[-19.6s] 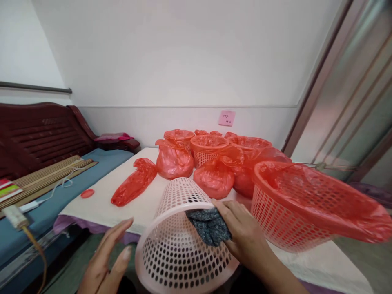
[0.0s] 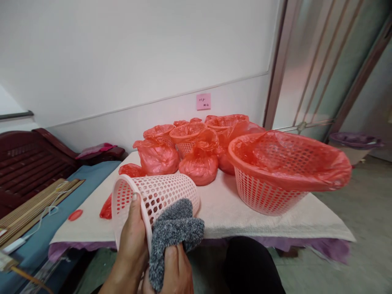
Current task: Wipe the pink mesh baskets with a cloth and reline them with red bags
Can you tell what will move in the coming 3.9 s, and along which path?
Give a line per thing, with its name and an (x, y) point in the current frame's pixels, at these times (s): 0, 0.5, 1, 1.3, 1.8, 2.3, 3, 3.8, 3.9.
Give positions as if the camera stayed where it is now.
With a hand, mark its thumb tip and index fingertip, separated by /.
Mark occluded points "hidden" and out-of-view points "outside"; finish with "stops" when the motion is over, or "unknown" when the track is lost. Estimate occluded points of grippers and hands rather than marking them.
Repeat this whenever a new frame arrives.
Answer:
pale pink mesh basket: (155, 211) (155, 210) (143, 210) (153, 196) (151, 194) (149, 192) (133, 210) (138, 211) (138, 209)
gray speckled cloth: (173, 233) (202, 206) (195, 196) (167, 201) (175, 192) (167, 206) (170, 199) (156, 207) (143, 222)
left hand: (145, 194)/(160, 190) (161, 274)/(169, 248) (146, 226)/(154, 225) (150, 202)/(155, 202) (143, 175)/(149, 181) (152, 166)/(161, 171) (137, 242)/(146, 226) (128, 205)/(135, 203) (130, 203)/(136, 201)
right hand: (158, 266)/(163, 242) (189, 208)/(197, 195) (192, 209)/(191, 197) (164, 244)/(153, 222) (169, 216)/(169, 195) (147, 233)/(162, 213) (165, 212)/(172, 196) (152, 244)/(142, 224) (140, 253)/(129, 236)

